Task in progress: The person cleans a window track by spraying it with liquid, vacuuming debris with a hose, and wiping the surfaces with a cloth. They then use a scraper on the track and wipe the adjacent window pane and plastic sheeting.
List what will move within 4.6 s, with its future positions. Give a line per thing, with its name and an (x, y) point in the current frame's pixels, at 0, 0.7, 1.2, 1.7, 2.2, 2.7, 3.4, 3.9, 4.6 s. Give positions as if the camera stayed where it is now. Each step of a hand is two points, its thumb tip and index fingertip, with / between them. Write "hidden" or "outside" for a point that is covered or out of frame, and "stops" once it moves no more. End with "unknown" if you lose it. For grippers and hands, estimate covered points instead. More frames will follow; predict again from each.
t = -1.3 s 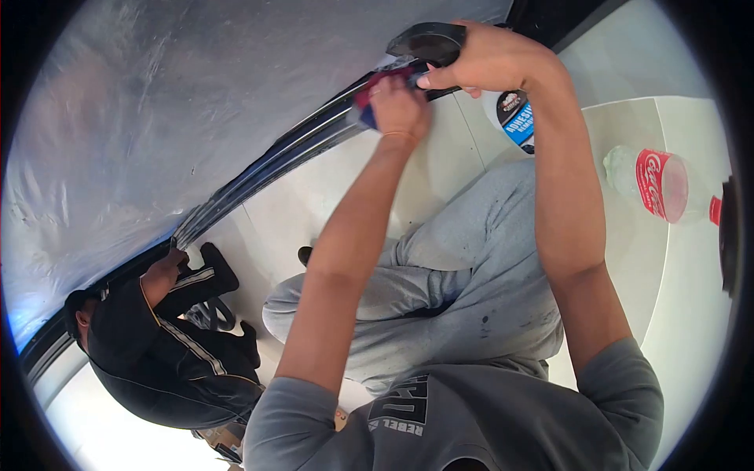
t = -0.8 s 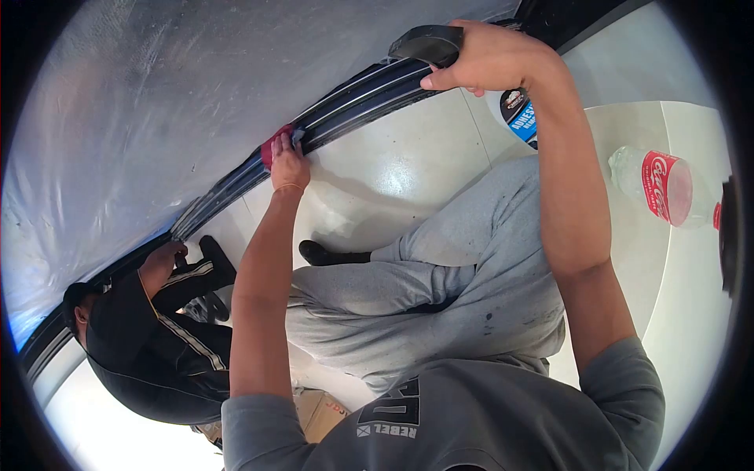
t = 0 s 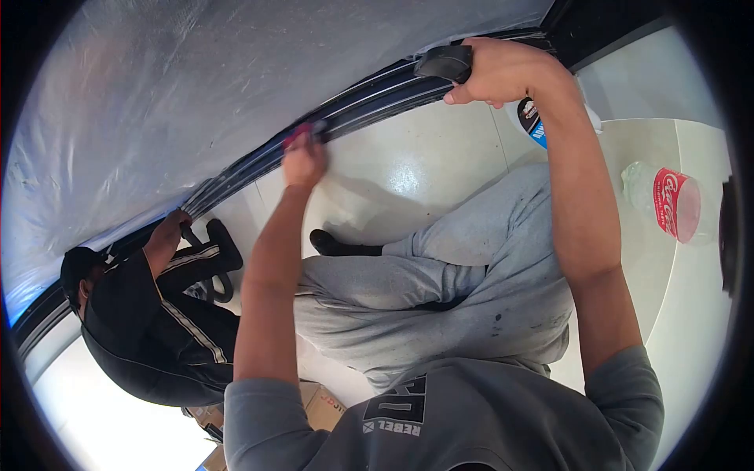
red and blue cloth: (303, 133) (377, 102) (286, 139) (412, 96) (306, 132) (369, 107) (298, 134) (344, 105) (404, 66)
black-handled scraper: (445, 62) (403, 89) (406, 82) (410, 73) (418, 79) (404, 109) (399, 123) (427, 87) (425, 69)
left hand: (319, 141)/(311, 134) (404, 126)/(400, 98) (301, 138)/(294, 129) (464, 95)/(455, 69) (311, 139)/(304, 130) (383, 133)/(377, 106) (301, 125)/(297, 123) (355, 118)/(346, 97) (442, 90)/(437, 71)
right hand: (458, 101)/(474, 79) (416, 111)/(434, 96) (424, 117)/(429, 95) (403, 111)/(414, 83) (416, 110)/(424, 73) (407, 136)/(410, 94) (408, 150)/(411, 117) (432, 115)/(445, 83) (425, 97)/(439, 73)

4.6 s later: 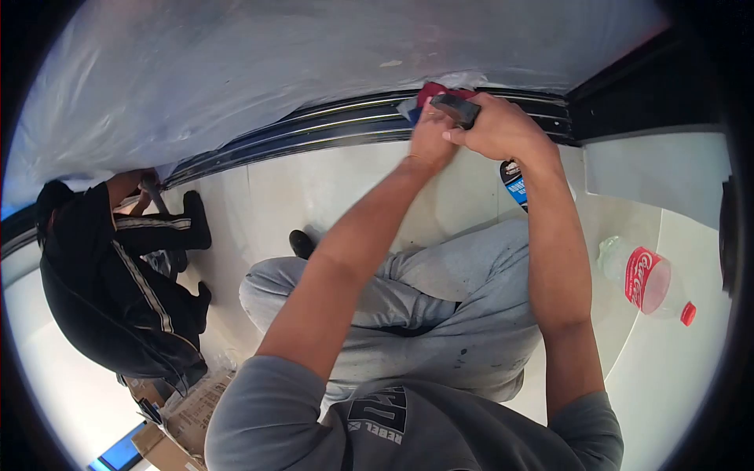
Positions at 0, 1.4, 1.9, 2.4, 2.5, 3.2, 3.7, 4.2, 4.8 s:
red and blue cloth: (429, 98) (331, 120) (550, 122) (406, 118) (377, 120) (533, 117) (568, 131) (509, 122) (428, 118)
black-handled scraper: (456, 110) (437, 139) (478, 106) (477, 107) (472, 109) (479, 102) (511, 75) (589, 99) (557, 145)
left hand: (457, 131)/(458, 111) (346, 132)/(342, 117) (551, 143)/(556, 127) (453, 145)/(457, 127) (386, 141)/(387, 126) (523, 154)/(533, 130) (557, 156)/(573, 132) (486, 157)/(497, 131) (413, 150)/(431, 125)
right hand: (449, 135)/(466, 116) (463, 163)/(470, 155) (499, 134)/(504, 126) (504, 137)/(495, 117) (499, 137)/(490, 117) (503, 130)/(508, 120) (532, 108)/(536, 92) (567, 76)/(582, 94) (548, 124)/(543, 139)

